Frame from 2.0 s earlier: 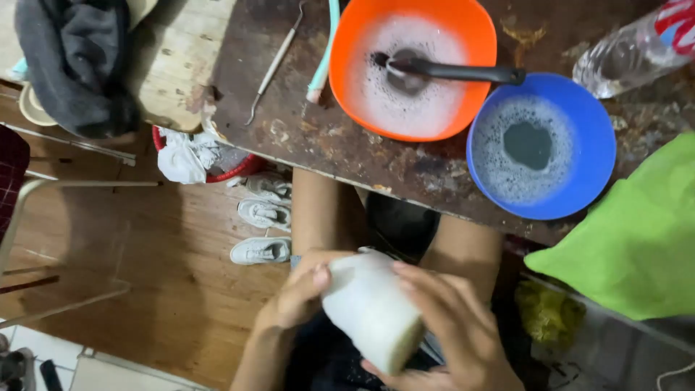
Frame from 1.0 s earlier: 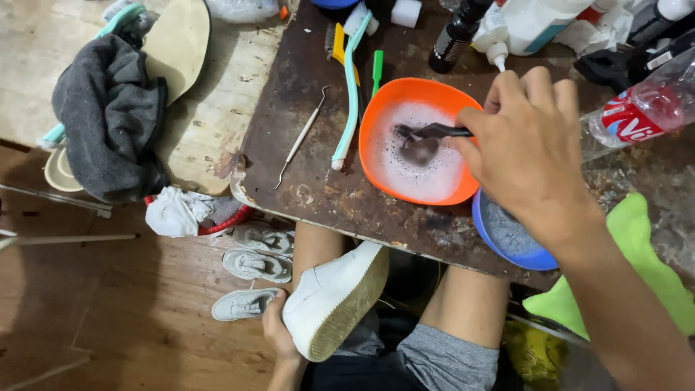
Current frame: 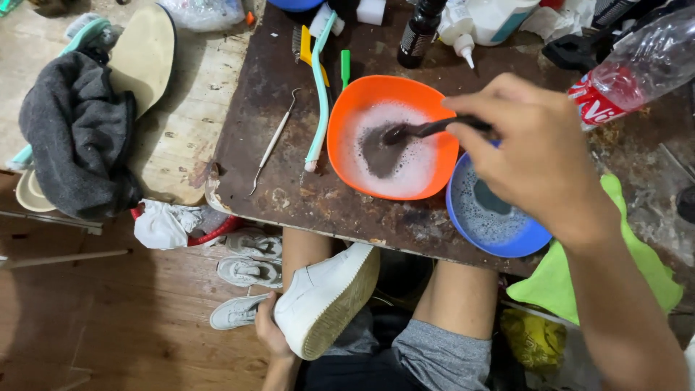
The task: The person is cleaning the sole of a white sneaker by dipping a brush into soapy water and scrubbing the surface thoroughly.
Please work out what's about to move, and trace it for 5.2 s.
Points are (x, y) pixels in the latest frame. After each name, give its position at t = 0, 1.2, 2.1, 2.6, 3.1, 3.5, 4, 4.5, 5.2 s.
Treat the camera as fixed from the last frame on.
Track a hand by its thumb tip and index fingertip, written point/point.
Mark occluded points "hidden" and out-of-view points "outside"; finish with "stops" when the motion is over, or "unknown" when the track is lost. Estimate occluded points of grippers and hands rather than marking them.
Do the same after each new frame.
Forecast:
white sneaker with yellowish sole: (328, 300) (323, 310) (389, 334) (452, 364) (456, 362) (451, 366) (447, 368) (445, 364) (452, 350)
black long-handled brush: (445, 125) (578, 223) (628, 311) outside outside outside (504, 386) (508, 389) (519, 359)
left hand: (271, 293)/(282, 307) (277, 297)/(278, 313) (337, 333)/(320, 347) (395, 359)/(367, 378) (405, 345)/(393, 362) (398, 352)/(410, 359) (388, 362)/(406, 357) (384, 359)/(399, 356) (389, 346)/(406, 354)
right hand: (453, 124)/(443, 101) (598, 223)/(613, 226) outside/(685, 326) outside outside/(506, 389) outside/(516, 390) (507, 371)/(516, 374) (510, 381)/(524, 379) (523, 337)/(529, 363)

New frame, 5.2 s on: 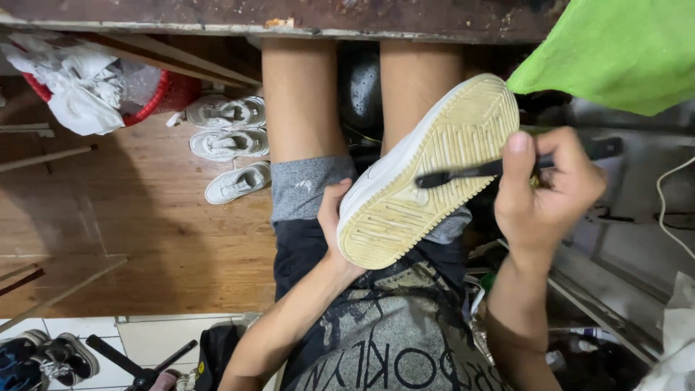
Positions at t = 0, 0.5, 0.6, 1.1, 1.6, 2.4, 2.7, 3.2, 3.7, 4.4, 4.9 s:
white sneaker with yellowish sole: (428, 174) (425, 178) (424, 180) (421, 181) (415, 184) (421, 180) (418, 184) (420, 187) (408, 172) (415, 177) (423, 185)
black long-handled brush: (510, 165) (514, 184) (473, 219) (522, 188) (466, 224) (467, 223) (500, 187) outside outside (548, 150) (473, 219)
left hand: (351, 182)/(370, 188) (349, 190)/(368, 195) (352, 189)/(365, 191) (357, 186)/(366, 181) (348, 186)/(357, 183) (344, 184)/(357, 186) (344, 183)/(374, 173) (344, 174)/(378, 169) (340, 177)/(360, 187) (343, 176)/(366, 181) (356, 191)/(364, 194)
right hand: (519, 133)/(524, 168) (515, 132)/(519, 170) (457, 181)/(462, 210) (521, 138)/(517, 180) (458, 210)/(466, 239) (455, 195)/(449, 221) (505, 152)/(500, 154) outside outside (601, 67)/(582, 121) (458, 189)/(477, 225)

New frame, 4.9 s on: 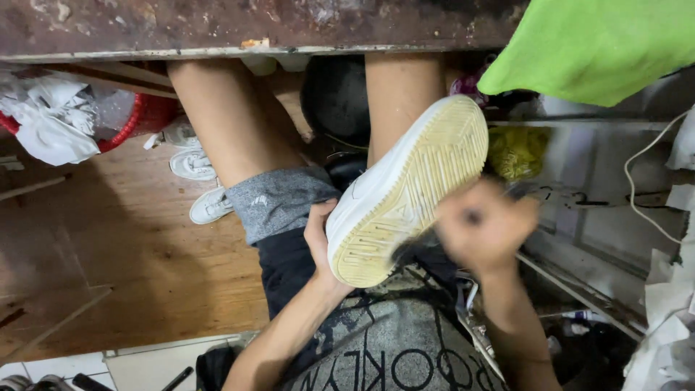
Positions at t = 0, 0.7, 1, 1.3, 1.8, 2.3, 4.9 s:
white sneaker with yellowish sole: (408, 192) (413, 187) (413, 187) (413, 182) (418, 188) (407, 186) (393, 191)
black long-handled brush: (458, 222) (468, 214) (454, 235) (429, 255) (495, 219) (495, 205) hidden
left hand: (344, 204)/(352, 206) (347, 192)/(362, 201) (346, 189)/(366, 197) (338, 199)/(347, 204) (349, 193)/(364, 200) (339, 193)/(358, 198) (320, 187)/(345, 189)
right hand: (441, 195)/(463, 227) (470, 185)/(475, 212) (451, 198)/(458, 237) (411, 215)/(436, 256) (509, 181)/(506, 219) (499, 166)/(503, 196) outside

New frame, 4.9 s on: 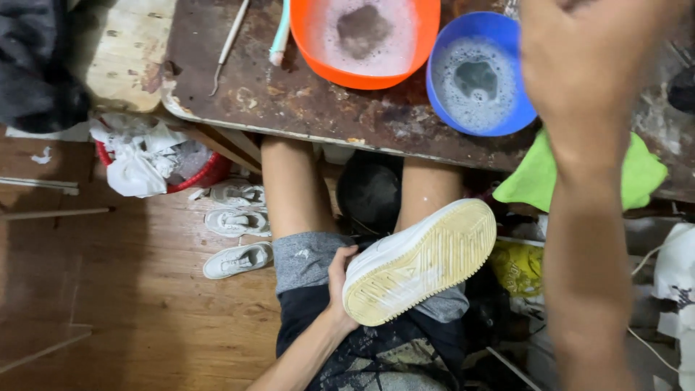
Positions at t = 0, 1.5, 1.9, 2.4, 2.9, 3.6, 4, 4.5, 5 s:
white sneaker with yellowish sole: (419, 262) (428, 259) (435, 255) (433, 256) (430, 258) (429, 259) (426, 258) (428, 259) (423, 271)
black long-handled brush: hidden (500, 271) (486, 286) (509, 277) (507, 281) (482, 296) (493, 285) (506, 263) (480, 253)
left hand: (358, 247)/(379, 253) (374, 254)/(382, 263) (380, 254)/(387, 259) (372, 259)/(387, 262) (377, 260)/(387, 264) (373, 256)/(382, 262) (366, 259)/(383, 262) (371, 259)/(382, 266) (374, 274)/(385, 281)
right hand: outside/(576, 2) (497, 236)/(504, 266) (491, 254)/(494, 284) (515, 248)/(517, 271) (522, 250)/(520, 278) (469, 266)/(476, 298) (491, 255)/(496, 274) (517, 235)/(519, 262) (496, 221)/(503, 249)

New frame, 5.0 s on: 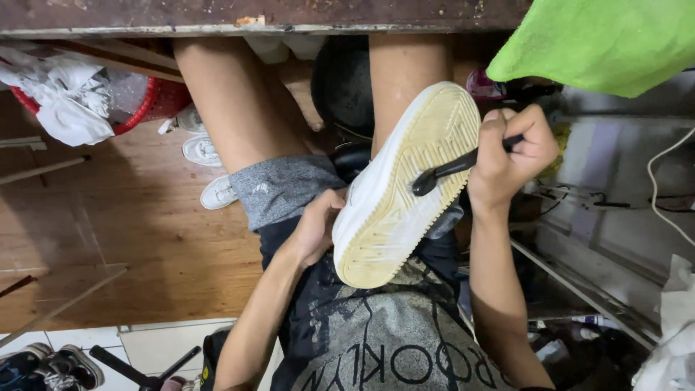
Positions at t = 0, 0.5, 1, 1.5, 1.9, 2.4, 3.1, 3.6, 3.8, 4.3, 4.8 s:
black long-handled brush: (472, 159) (441, 213) (498, 176) (475, 209) (472, 227) (479, 218) (449, 227) (452, 219) (496, 176) (488, 216) (482, 214)
left hand: (350, 197)/(365, 203) (361, 167)/(373, 188) (360, 167)/(376, 193) (374, 174)/(378, 205) (373, 178)/(379, 209) (372, 174)/(378, 204) (369, 174)/(371, 204) (366, 176)/(368, 207) (361, 178)/(380, 198) (360, 180)/(377, 203) (363, 175)/(364, 207)
right hand: (495, 111)/(503, 150) (439, 175)/(447, 220) (515, 132)/(510, 168) (473, 176)/(480, 214) (463, 194)/(470, 227) (493, 183)/(491, 208) (436, 194)/(438, 223) (436, 189)/(442, 216) (505, 143)/(513, 176) (501, 237)/(483, 233) (466, 186)/(475, 216)

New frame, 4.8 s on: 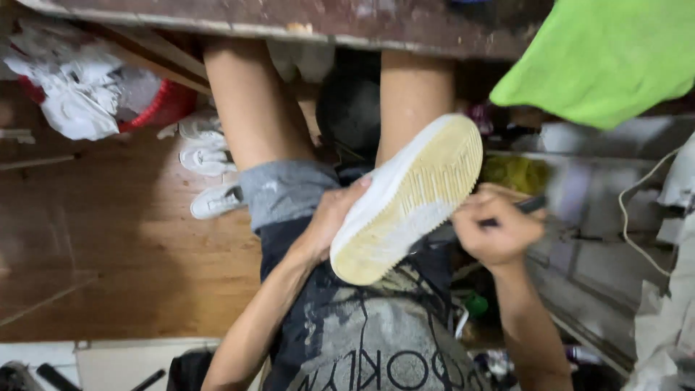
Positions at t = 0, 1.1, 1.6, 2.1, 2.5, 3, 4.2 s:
white sneaker with yellowish sole: (407, 200) (395, 192) (395, 187) (399, 189) (402, 188) (398, 186) (407, 195)
black long-handled brush: (483, 222) outside outside outside outside (640, 59) (492, 187)
left hand: (376, 179)/(373, 210) (364, 164)/(378, 191) (365, 160)/(377, 186) (373, 164)/(373, 179) (376, 161)/(376, 179) (375, 162)/(371, 177) (385, 173)/(385, 203)
right hand: (469, 196)/(477, 223) outside unknown

